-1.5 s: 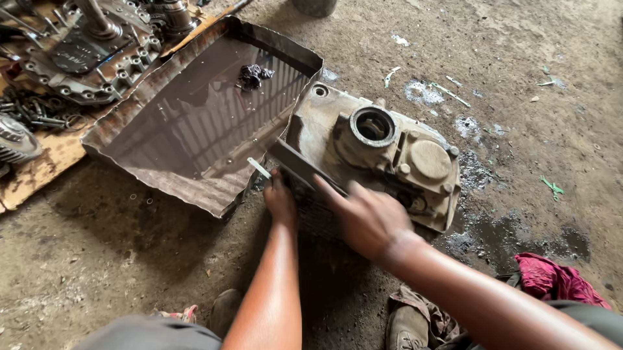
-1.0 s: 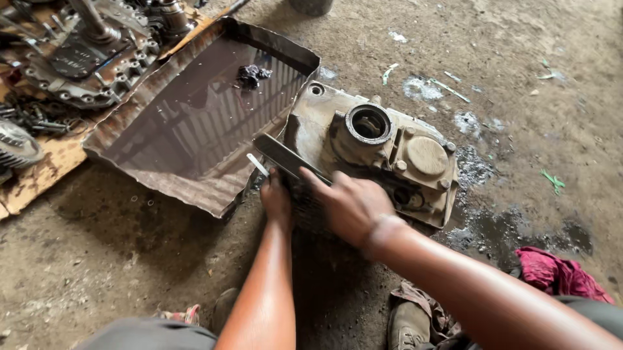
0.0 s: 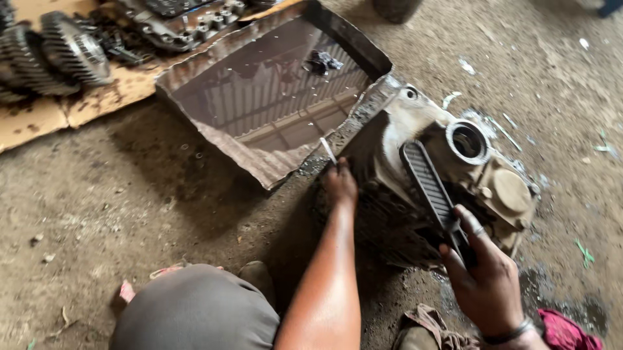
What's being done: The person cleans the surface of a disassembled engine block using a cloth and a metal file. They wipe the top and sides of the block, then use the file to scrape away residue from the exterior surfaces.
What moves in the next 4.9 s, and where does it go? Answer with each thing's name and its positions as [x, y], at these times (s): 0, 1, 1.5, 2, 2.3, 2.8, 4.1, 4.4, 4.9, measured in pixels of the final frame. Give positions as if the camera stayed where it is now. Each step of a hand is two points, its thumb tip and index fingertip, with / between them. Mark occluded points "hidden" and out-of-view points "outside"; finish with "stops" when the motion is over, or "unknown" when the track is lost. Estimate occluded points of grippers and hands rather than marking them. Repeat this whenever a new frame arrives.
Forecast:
black wire brush: [433, 194] [373, 140] [386, 104] [352, 122] [351, 119] [356, 127] [344, 145] stops
thin flat metal blade: [329, 153] [380, 124] [424, 125] [373, 241] [379, 236] [389, 228] hidden hidden hidden
left hand: [342, 158]/[343, 166] [392, 138]/[415, 150] [409, 157]/[404, 148] [369, 143]/[371, 134] [368, 143]/[371, 135] [364, 155]/[370, 154] [368, 153]/[358, 159] [369, 154]/[359, 161] [362, 158]/[357, 163]
right hand: [444, 248]/[462, 206] [398, 199]/[392, 178] [419, 129]/[406, 132] [379, 252]/[392, 220] [359, 237]/[373, 209] [392, 245]/[395, 235] [408, 230]/[396, 218] [398, 229]/[394, 227] [402, 234]/[392, 224]

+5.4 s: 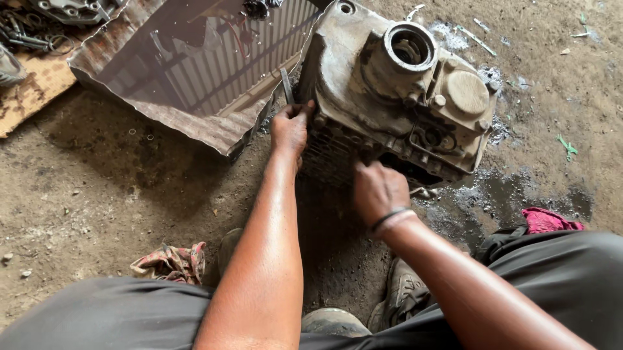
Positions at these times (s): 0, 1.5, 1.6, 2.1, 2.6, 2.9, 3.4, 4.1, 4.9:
black wire brush: [289, 94] [287, 94] [286, 95] [287, 93] [291, 91] [292, 91] [298, 86] [340, 35] [326, 58]
thin flat metal blade: hidden hidden hidden hidden hidden hidden [535, 100] [536, 29] [535, 49]
grimy metal engine block: [394, 99] [394, 99] [394, 99] [394, 99] [394, 99] [394, 99] [410, 101] [426, 79] [416, 93]
left hand: [312, 100]/[311, 110] [312, 101]/[312, 110] [313, 101]/[312, 111] [313, 102]/[313, 110] [315, 99]/[314, 108] [316, 101]/[315, 105] [312, 113]/[317, 106] [365, 42]/[361, 56] [353, 71]/[342, 75]
right hand: [358, 177]/[355, 173] [353, 165]/[360, 166] [353, 167]/[362, 170] [344, 158]/[349, 158] [323, 186]/[326, 181] [488, 119]/[478, 123] [525, 111]/[509, 116] [535, 34]/[520, 45] [527, 63]/[517, 75]

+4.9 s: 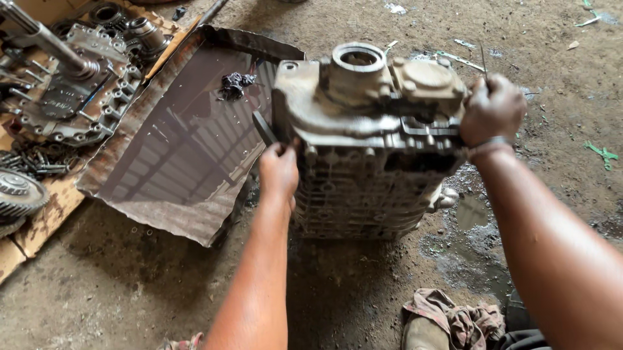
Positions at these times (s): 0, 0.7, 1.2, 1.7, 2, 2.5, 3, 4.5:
black wire brush: [266, 134] [239, 204] [271, 219] [282, 227] [264, 222] [241, 146] [312, 146] [326, 66]
thin flat metal blade: [485, 66] [454, 88] [392, 81] [334, 74] [338, 77] hidden hidden hidden
grimy metal engine block: [370, 141] [367, 147] [357, 154] [351, 157] [358, 159] stops
left hand: [294, 139]/[289, 143] [265, 236]/[254, 204] [309, 264]/[269, 225] [317, 267]/[285, 239] [283, 254]/[264, 221] [259, 184]/[264, 179] [295, 206]/[295, 196] [253, 215]/[268, 221]
right hand: [482, 82]/[476, 96] [448, 102]/[437, 101] [346, 72]/[351, 80] [338, 81]/[340, 90] [343, 86]/[343, 92] [317, 182]/[312, 186] [315, 161]/[314, 152] [342, 88]/[344, 59]

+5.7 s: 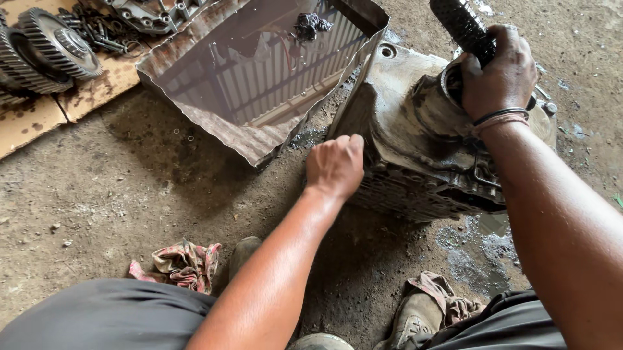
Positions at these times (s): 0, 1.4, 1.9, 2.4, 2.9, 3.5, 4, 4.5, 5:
black wire brush: [469, 34] [462, 31] [471, 30] [466, 26] [403, 120] [400, 164] [384, 161] [376, 158] [361, 107]
thin flat metal blade: hidden hidden hidden hidden [344, 89] [319, 113] hidden hidden hidden
left hand: [349, 141]/[352, 157] [329, 125]/[332, 147] [334, 147]/[340, 159] [347, 162]/[354, 171] [368, 87]/[359, 109] [340, 110]/[341, 127] [343, 145]/[345, 133] [346, 146]/[350, 127] [350, 142]/[351, 129]
right hand: [471, 59]/[491, 33] [467, 59]/[488, 32] [471, 56]/[492, 31] [467, 52]/[490, 27] [423, 144]/[436, 126] [434, 210]/[409, 168] [421, 210]/[389, 162] [407, 200]/[380, 156] [382, 144]/[369, 102]

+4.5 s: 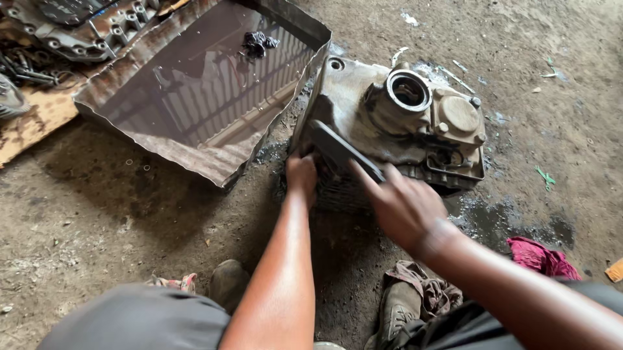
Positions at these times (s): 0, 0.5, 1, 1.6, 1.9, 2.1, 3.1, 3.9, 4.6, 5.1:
black wire brush: [350, 157] [330, 114] [331, 128] [320, 126] [416, 168] [340, 140] [394, 163] [419, 174] [405, 172] [408, 167]
thin flat metal blade: hidden hidden hidden hidden hidden hidden hidden [296, 100] [325, 89] [324, 85]
left hand: [316, 154]/[316, 137] [319, 150]/[317, 138] [321, 153]/[319, 140] [311, 150]/[316, 143] [316, 159]/[315, 140] [310, 154]/[313, 140] [303, 152]/[309, 142] [312, 93]/[304, 107] [334, 102]/[312, 100] [332, 102]/[317, 108]
right hand: [384, 189]/[353, 155] [354, 144]/[337, 109] [365, 166]/[340, 136] [363, 167]/[329, 141] [445, 210]/[402, 175] [386, 181]/[342, 153] [432, 188]/[388, 178] [450, 200]/[453, 187] [432, 180]/[443, 196] [435, 176]/[466, 195]

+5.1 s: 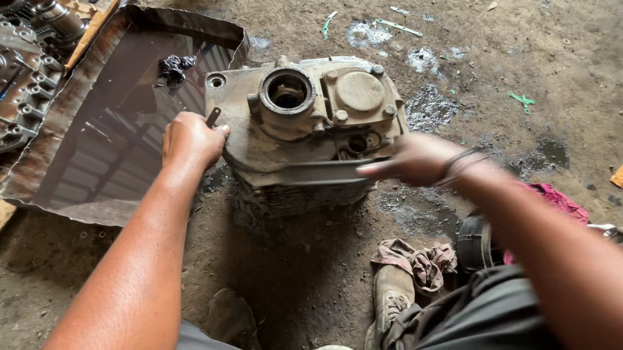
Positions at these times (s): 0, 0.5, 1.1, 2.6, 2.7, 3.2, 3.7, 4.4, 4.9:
black wire brush: [336, 172] [349, 172] [379, 170] [266, 139] [323, 162] [254, 133] [234, 119] [216, 104] [210, 99]
thin flat metal blade: [212, 119] [212, 121] [208, 124] [202, 173] [199, 171] hidden hidden hidden hidden
left hand: [228, 132]/[217, 144] [228, 133]/[215, 142] [227, 135]/[216, 147] [179, 93]/[214, 124] [178, 93]/[213, 121] [190, 100]/[219, 122] [189, 101]/[225, 126] [179, 106]/[220, 127] [184, 107]/[217, 129]
right hand: [366, 173]/[409, 182] [375, 174]/[401, 176] [403, 169]/[427, 183] [294, 147]/[336, 165] [346, 162]/[371, 173] [277, 142]/[305, 136] [256, 156]/[250, 124] [242, 140]/[239, 109] [236, 137]/[231, 103]

